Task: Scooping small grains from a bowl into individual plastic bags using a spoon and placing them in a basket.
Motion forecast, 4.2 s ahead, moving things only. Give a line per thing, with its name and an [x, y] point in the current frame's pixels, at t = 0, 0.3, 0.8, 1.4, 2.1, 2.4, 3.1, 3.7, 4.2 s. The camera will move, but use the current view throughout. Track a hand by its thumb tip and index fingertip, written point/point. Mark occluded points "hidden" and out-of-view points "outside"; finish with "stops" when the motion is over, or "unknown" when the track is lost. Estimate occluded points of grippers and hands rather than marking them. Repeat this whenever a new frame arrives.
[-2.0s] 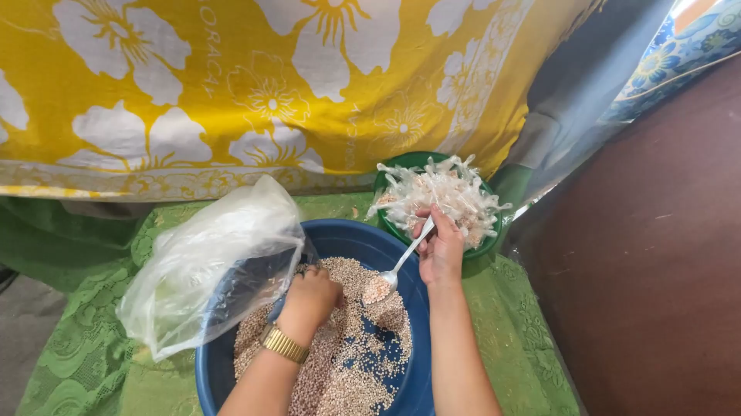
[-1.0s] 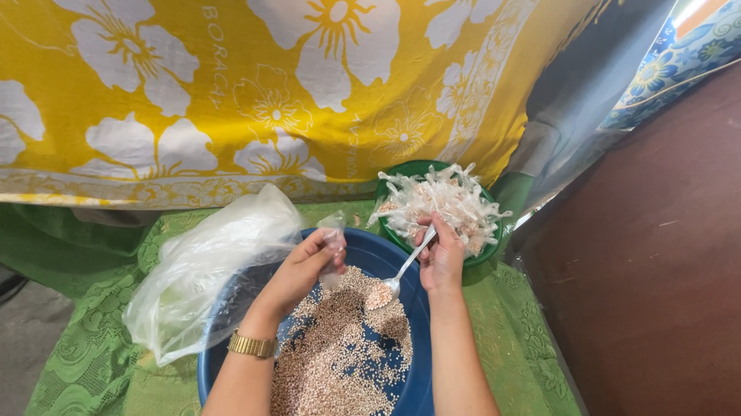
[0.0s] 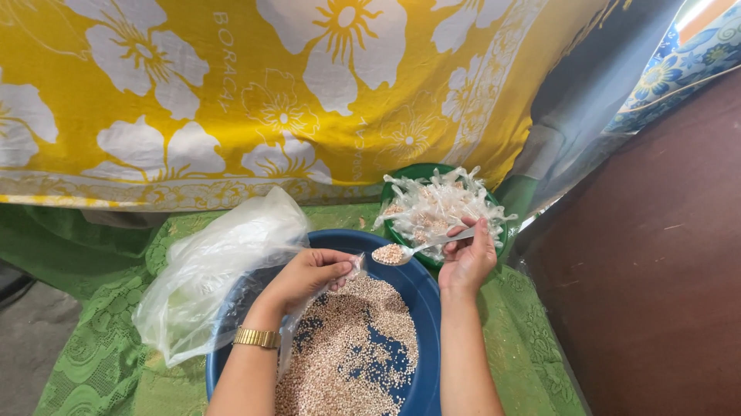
metal spoon: [421, 247] [421, 248] [421, 248] [418, 255] [412, 259] [356, 371] [356, 371] [356, 371] [363, 344]
small clear plastic bag: [321, 291] [321, 290] [323, 296] [324, 304] [331, 306] [336, 301] [343, 289] [335, 249] [332, 242]
left hand: [353, 269]/[360, 264] [349, 264]/[359, 256] [359, 273]/[365, 276] [354, 296]/[363, 277] [347, 286]/[354, 261] [347, 280]/[351, 255] [347, 281]/[353, 233] [340, 246]/[347, 248] [334, 240]/[339, 232]
right hand: [486, 219]/[468, 221] [485, 220]/[468, 221] [487, 221]/[470, 220] [480, 219]/[462, 219] [444, 220]/[440, 209] [364, 254]/[363, 240] [367, 243]/[365, 243] [372, 312]/[378, 317] [364, 349]/[364, 352]

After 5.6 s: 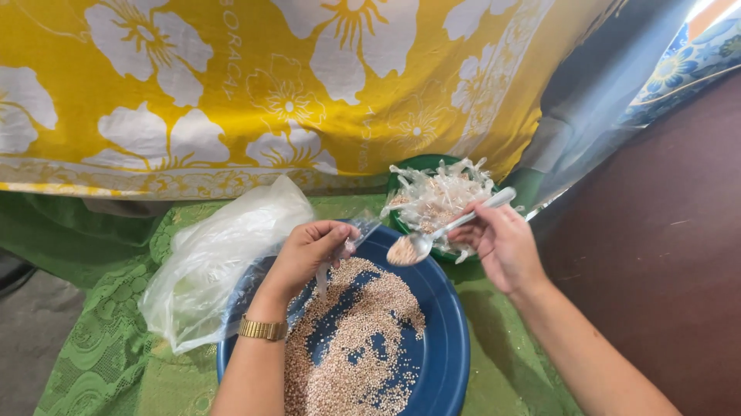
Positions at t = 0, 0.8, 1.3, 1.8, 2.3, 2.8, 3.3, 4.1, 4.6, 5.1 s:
metal spoon: [446, 229] [446, 198] [390, 377] stops
small clear plastic bag: [342, 248] [351, 257] [356, 260] [362, 246] [367, 226] [327, 255] [354, 244] [359, 234] [359, 255] [357, 241]
left hand: [347, 230]/[355, 233] [361, 238]/[368, 232] [373, 245]/[371, 216] [366, 258]/[357, 199] [356, 247]/[362, 262] [338, 231]/[335, 227] [360, 241]/[352, 228] [353, 239]/[343, 215] [358, 244]/[348, 215] [359, 246]/[337, 210]
right hand: [482, 208]/[468, 212] [455, 187]/[438, 191] [382, 261]/[394, 229] [363, 228]/[356, 227] [373, 239]/[377, 211] [330, 283]/[333, 308] [368, 236]/[365, 224] [359, 239]/[364, 241] [363, 239]/[368, 237] [361, 245]/[364, 242]

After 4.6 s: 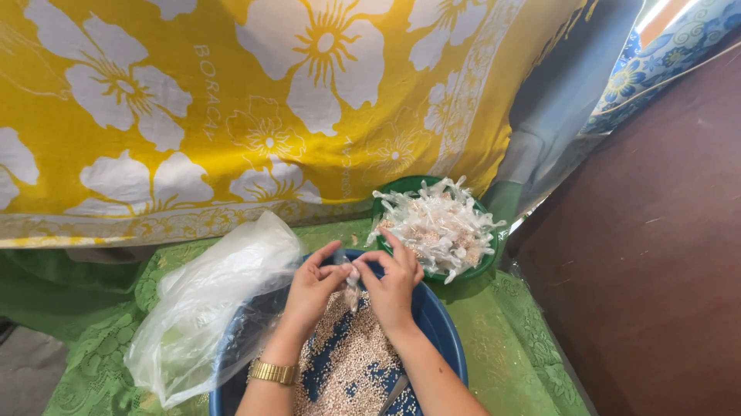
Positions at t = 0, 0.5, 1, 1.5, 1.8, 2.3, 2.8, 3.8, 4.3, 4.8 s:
metal spoon: [390, 399] [390, 399] [390, 399] [390, 399] [390, 399] [390, 399] outside [375, 319] [302, 367] [321, 376]
small clear plastic bag: [351, 281] [348, 267] [359, 259] [426, 190] hidden hidden hidden hidden hidden hidden
small clear plastic bag: hidden hidden hidden hidden hidden hidden hidden [223, 325] [202, 357] [257, 326]
left hand: [349, 270]/[337, 242] [350, 272]/[326, 238] [364, 275]/[342, 238] [326, 260]/[317, 260] [222, 297]/[219, 305] [209, 290]/[207, 282] [210, 295]/[215, 293] [239, 324]/[245, 309] [215, 352]/[203, 322] [263, 354]/[247, 352]
right hand: [354, 264]/[358, 262] [351, 271]/[354, 267] [368, 256]/[371, 255] [373, 252]/[378, 234] [360, 270]/[358, 280] [358, 308]/[374, 310] [373, 397]/[371, 395] [395, 312]/[383, 315] [322, 365]/[294, 378] [420, 413]/[424, 413]

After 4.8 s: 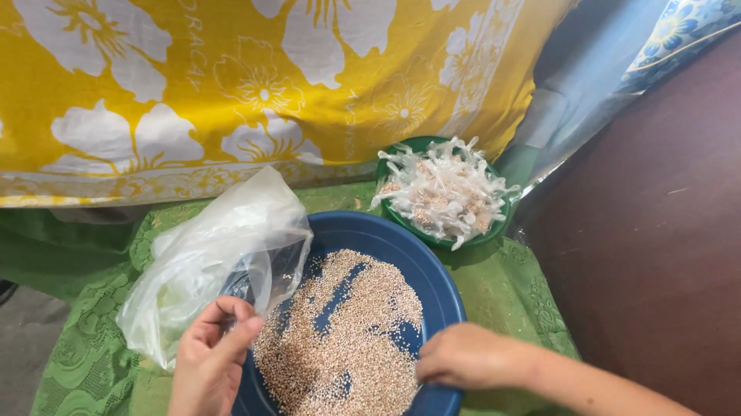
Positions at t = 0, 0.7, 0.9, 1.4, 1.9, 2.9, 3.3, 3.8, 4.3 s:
metal spoon: [316, 350] [334, 358] [348, 343] [382, 307] [381, 310] [386, 300] [387, 289] [395, 249] [397, 252]
small clear plastic bag: [255, 295] [271, 329] [278, 326] [294, 329] [335, 251] [328, 242] [358, 245] [319, 246] [287, 277]
left hand: [262, 323]/[245, 321] [244, 337]/[258, 320] [265, 348]/[261, 330] [299, 340]/[327, 286] [350, 241]/[342, 192] [334, 242]/[298, 185] [352, 238]/[336, 225] [306, 238]/[320, 210] [303, 231]/[297, 217]
right hand: [423, 382]/[427, 382] [377, 352]/[379, 355] [403, 346]/[386, 338] [414, 301]/[387, 293] [401, 327]/[390, 309] [373, 255]/[369, 242] [377, 239]/[378, 239] [420, 220]/[402, 225] [407, 227]/[411, 209]

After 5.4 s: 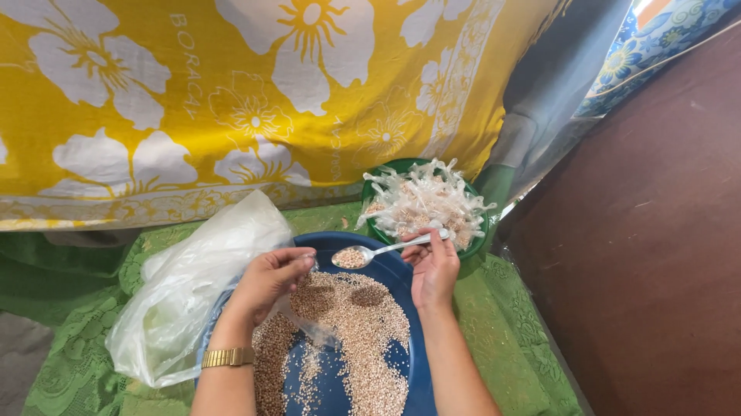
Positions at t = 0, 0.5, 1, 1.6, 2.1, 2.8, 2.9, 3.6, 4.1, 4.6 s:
metal spoon: [387, 248] [393, 254] [387, 254] [363, 269] [363, 263] [397, 255] [397, 256] [339, 360] stops
small clear plastic bag: [299, 310] [308, 311] [324, 315] [316, 295] [306, 311] [320, 317] [321, 316] [337, 294] [348, 285] [353, 274]
left hand: [314, 262]/[314, 253] [332, 289]/[334, 265] [353, 294]/[355, 269] [324, 265]/[312, 229] [316, 297]/[316, 284] [338, 314]/[341, 292] [337, 314]/[339, 292] [352, 283]/[347, 254] [350, 288]/[351, 258] [339, 280]/[351, 238]
right hand: [437, 231]/[424, 232] [444, 230]/[431, 232] [415, 238]/[406, 234] [373, 254]/[368, 252] [400, 236]/[393, 233] [438, 230]/[430, 222] [436, 233]/[425, 223] [348, 262]/[353, 252] [369, 249]/[366, 246] [385, 255]/[377, 249]

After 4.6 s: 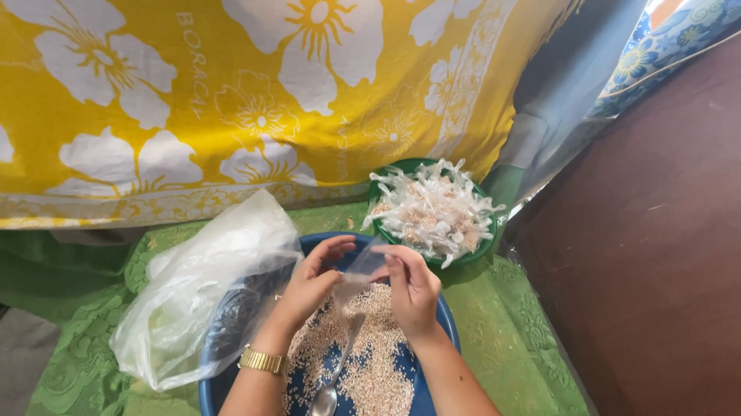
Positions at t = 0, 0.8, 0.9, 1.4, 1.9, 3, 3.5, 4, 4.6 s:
small clear plastic bag: [358, 275] [345, 281] [335, 284] [345, 268] [345, 255] [348, 263] [359, 267] [357, 263] hidden
left hand: [344, 281]/[355, 237] [338, 280]/[335, 282] [334, 270]/[332, 265] [351, 267]/[350, 264] [342, 257]/[346, 257] [353, 272]/[350, 267] [361, 278]/[359, 271] [360, 275]/[358, 269] [224, 289]/[216, 307]
right hand: [390, 255]/[382, 250] [355, 283]/[360, 294] [340, 293]/[335, 304] [371, 255]/[368, 255] [336, 264]/[343, 259] [354, 268]/[356, 263] [365, 255]/[367, 254] [355, 259]/[368, 245] [382, 249]/[389, 219]

